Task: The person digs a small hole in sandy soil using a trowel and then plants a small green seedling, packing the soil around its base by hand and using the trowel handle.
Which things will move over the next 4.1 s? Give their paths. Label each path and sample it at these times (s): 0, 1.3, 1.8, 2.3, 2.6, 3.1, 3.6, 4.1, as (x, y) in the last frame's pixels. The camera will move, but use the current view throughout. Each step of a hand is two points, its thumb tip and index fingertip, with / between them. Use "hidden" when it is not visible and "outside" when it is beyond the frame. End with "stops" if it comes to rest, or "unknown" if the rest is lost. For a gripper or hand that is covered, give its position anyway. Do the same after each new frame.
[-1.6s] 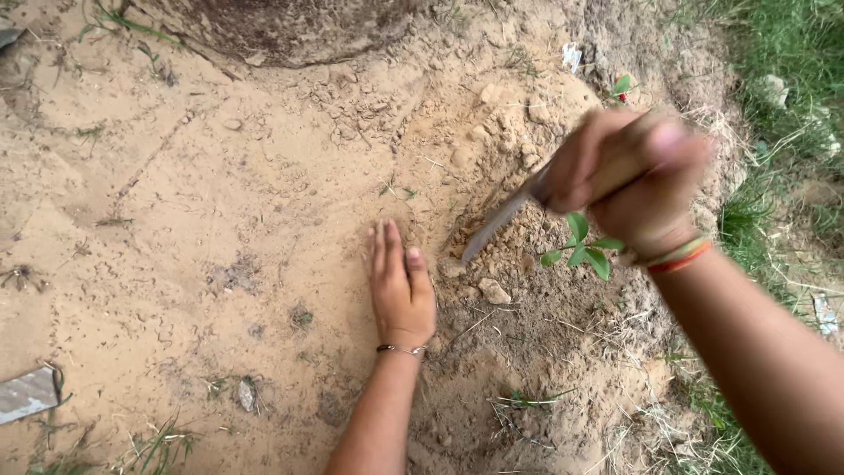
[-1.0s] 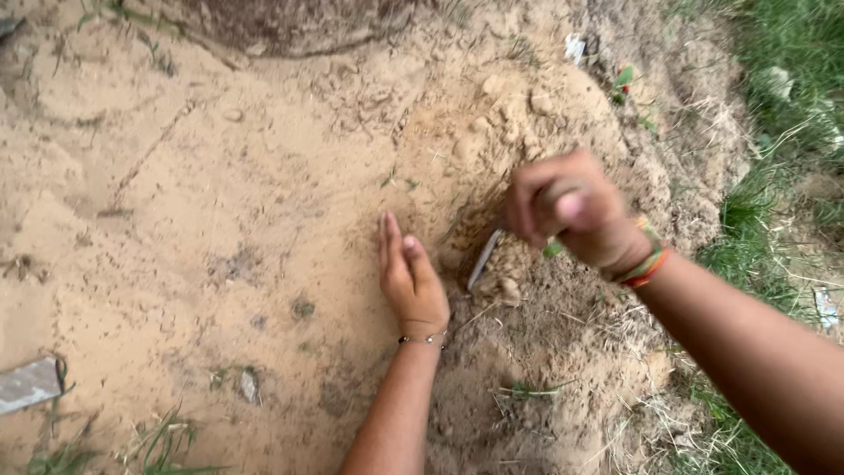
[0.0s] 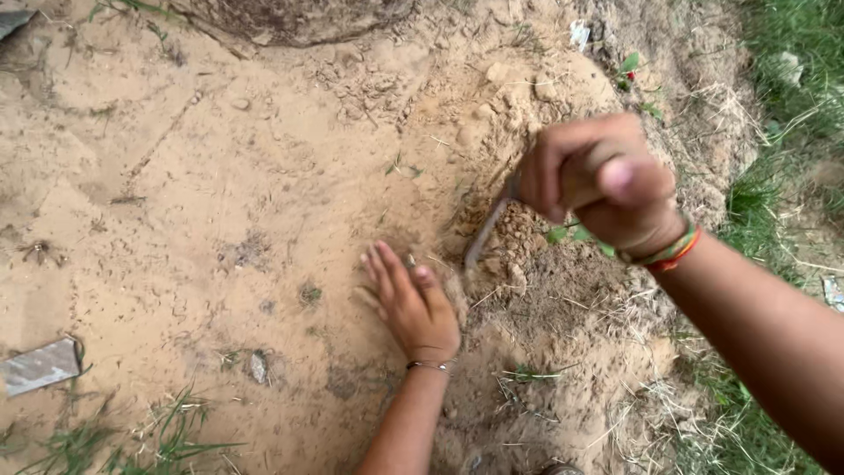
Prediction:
metal trowel with wooden handle: (512, 189) (642, 97) (629, 144) (622, 130) (667, 115) (688, 137) (677, 144) (707, 146)
left hand: (417, 266)/(376, 243) (424, 238)/(381, 209) (495, 199)/(479, 162) (492, 202)/(473, 169) (491, 203)/(472, 165) (493, 199)/(474, 163) (487, 200)/(477, 164) (559, 183)/(544, 172)
right hand: (605, 170)/(562, 219) outside/(731, 63) (788, 62)/(705, 104) (774, 83)/(708, 109) outside/(788, 98) outside/(794, 124) outside/(768, 135) outside/(815, 148)

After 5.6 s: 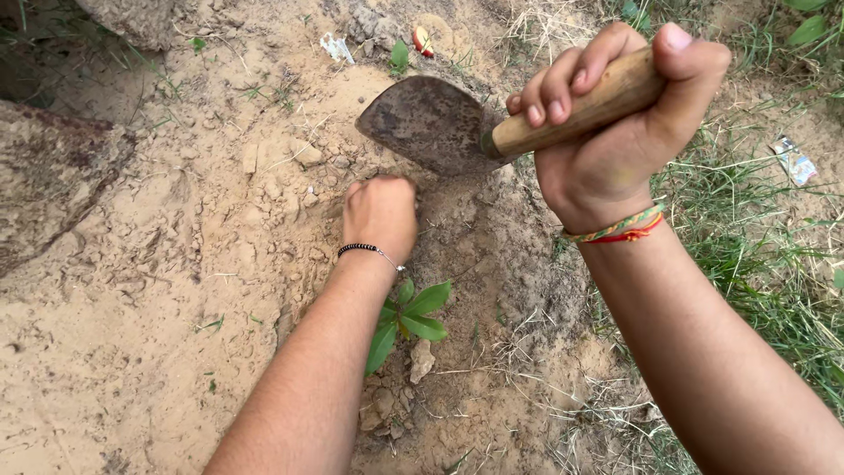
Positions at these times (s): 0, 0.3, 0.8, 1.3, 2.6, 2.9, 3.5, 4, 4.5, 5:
metal trowel with wooden handle: (494, 141) (473, 130) (475, 129) (515, 132) (537, 148) (532, 150) (535, 149) (535, 148) (526, 138) (485, 170)
left hand: (394, 209)/(404, 207) (391, 215)/(396, 207) (374, 206)/(388, 197) (349, 171)/(362, 165) (358, 152)/(362, 156) (399, 214)/(402, 207) (389, 223)/(400, 218) (402, 235)/(412, 227) (409, 231)/(427, 220) (403, 236)/(417, 230)
right hand: (692, 42)/(597, 105) (656, 51)/(559, 101) (673, 53)/(571, 104) (733, 45)/(620, 99) (766, 71)/(653, 126) (761, 69)/(653, 126) (761, 61)/(655, 123) (760, 54)/(653, 117) (772, 49)/(651, 113) (631, 72)/(556, 129)

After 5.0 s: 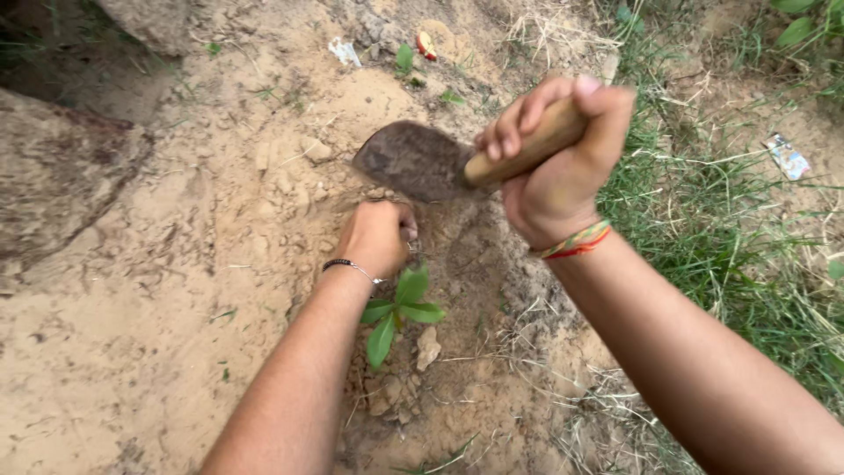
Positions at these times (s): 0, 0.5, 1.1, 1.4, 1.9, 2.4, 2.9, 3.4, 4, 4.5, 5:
metal trowel with wooden handle: (470, 170) (463, 170) (460, 159) (435, 178) (489, 128) (460, 113) (266, 237) (211, 327) (565, 102) (592, 132) (580, 132)
left hand: (400, 237)/(414, 232) (385, 223)/(396, 220) (388, 218)/(395, 211) (388, 199)/(398, 191) (287, 145)/(294, 148) outside/(9, 352) outside outside (302, 270)/(312, 254) (444, 244)/(427, 228) (344, 163)/(351, 162)
right hand: (602, 73)/(536, 129) (601, 71)/(532, 128) (612, 71)/(539, 114) (564, 83)/(506, 127) (697, 33)/(598, 88) outside/(593, 44) (285, 114)/(301, 194) (224, 148)/(245, 260) outside/(743, 14) outside/(747, 89) outside/(717, 89)

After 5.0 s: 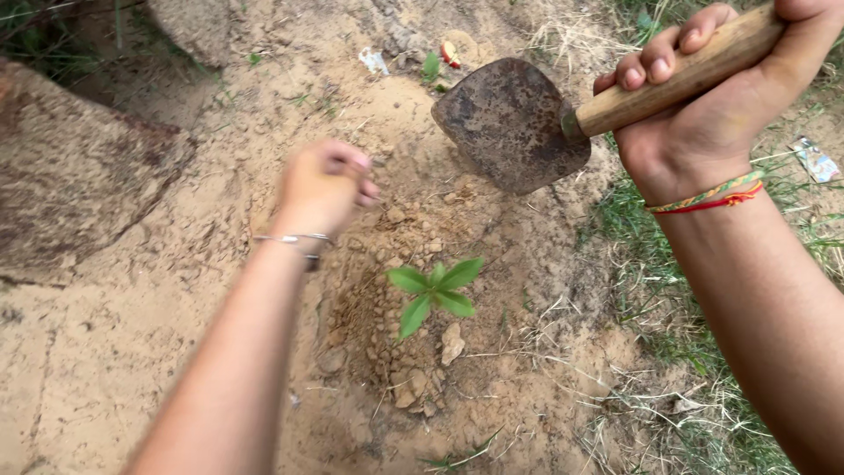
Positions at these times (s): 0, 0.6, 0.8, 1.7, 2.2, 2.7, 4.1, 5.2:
metal trowel with wooden handle: (576, 123) (501, 157) (507, 177) (480, 201) (487, 205) (368, 221) (348, 236) (360, 237)
left hand: (362, 160)/(368, 159) (118, 350)/(66, 303) (247, 324)/(238, 297) (367, 289)/(375, 276) (373, 285)/(379, 287) (373, 296)/(378, 281) (375, 304)/(376, 282) (373, 305)/(375, 282)
right hand: (811, 24)/(697, 78) (706, 20)/(618, 100) (656, 59)/(602, 121) (506, 151)/(519, 162) (499, 107)/(521, 135) (314, 175)/(339, 183) (304, 194)/(311, 195) (323, 197)/(326, 198)

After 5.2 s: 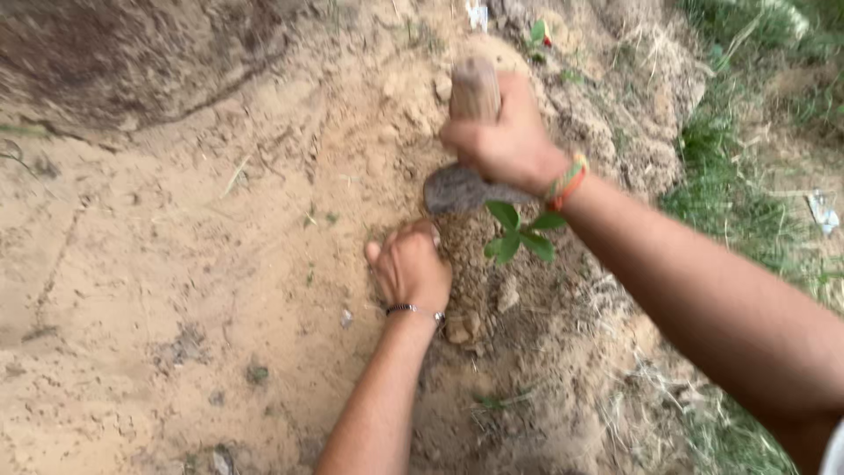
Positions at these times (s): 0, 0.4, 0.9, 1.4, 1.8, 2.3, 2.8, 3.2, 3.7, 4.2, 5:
metal trowel with wooden handle: (475, 172) (464, 176) (456, 172) (454, 146) (437, 162) (418, 170) (417, 169) (415, 174) (424, 165) (404, 169) (489, 149)
left hand: (421, 255)/(431, 234) (421, 255)/(432, 238) (449, 262)/(443, 252) (449, 253)/(446, 262) (446, 253)/(443, 258) (445, 261)/(446, 261) (446, 260)/(447, 262) (445, 261)/(447, 262) (445, 263)/(448, 260) (444, 245)/(440, 250) (424, 232)/(431, 242)
right hand: (453, 121)/(463, 121) (434, 139)/(450, 140) (408, 131)/(431, 126) (407, 95)/(454, 119) (397, 125)/(430, 135) (386, 154)/(409, 164) (389, 164)/(404, 169) (386, 170)/(406, 175) (393, 160)/(410, 166) (378, 186)/(392, 182) (465, 87)/(485, 103)

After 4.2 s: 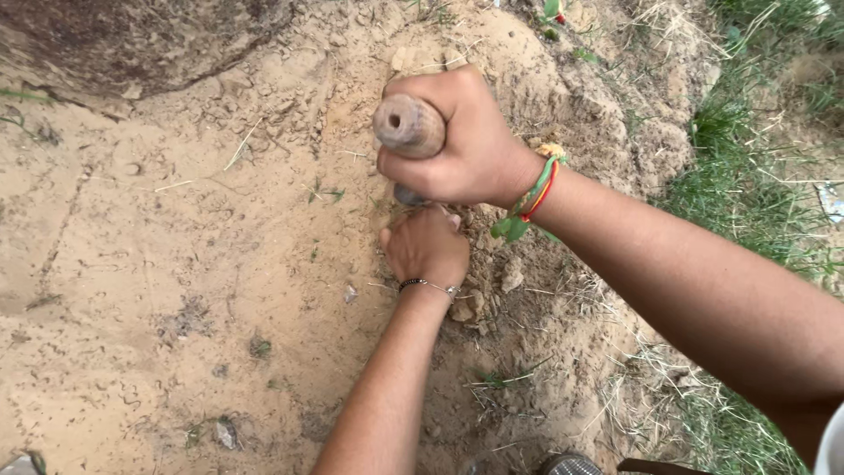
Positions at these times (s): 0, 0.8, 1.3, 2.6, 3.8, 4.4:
metal trowel with wooden handle: (417, 148) (504, 129) (512, 137) (480, 148) (574, 151) (590, 148)
left hand: (452, 229)/(448, 234) (433, 216)/(440, 225) (440, 211)/(438, 224) outside (377, 207)/(352, 192) (306, 175)/(305, 182)
right hand: (391, 164)/(405, 161) (481, 64)/(501, 80) (491, 74)/(511, 91) (473, 32)/(491, 71) (575, 47)/(597, 67) (597, 55)/(614, 69)

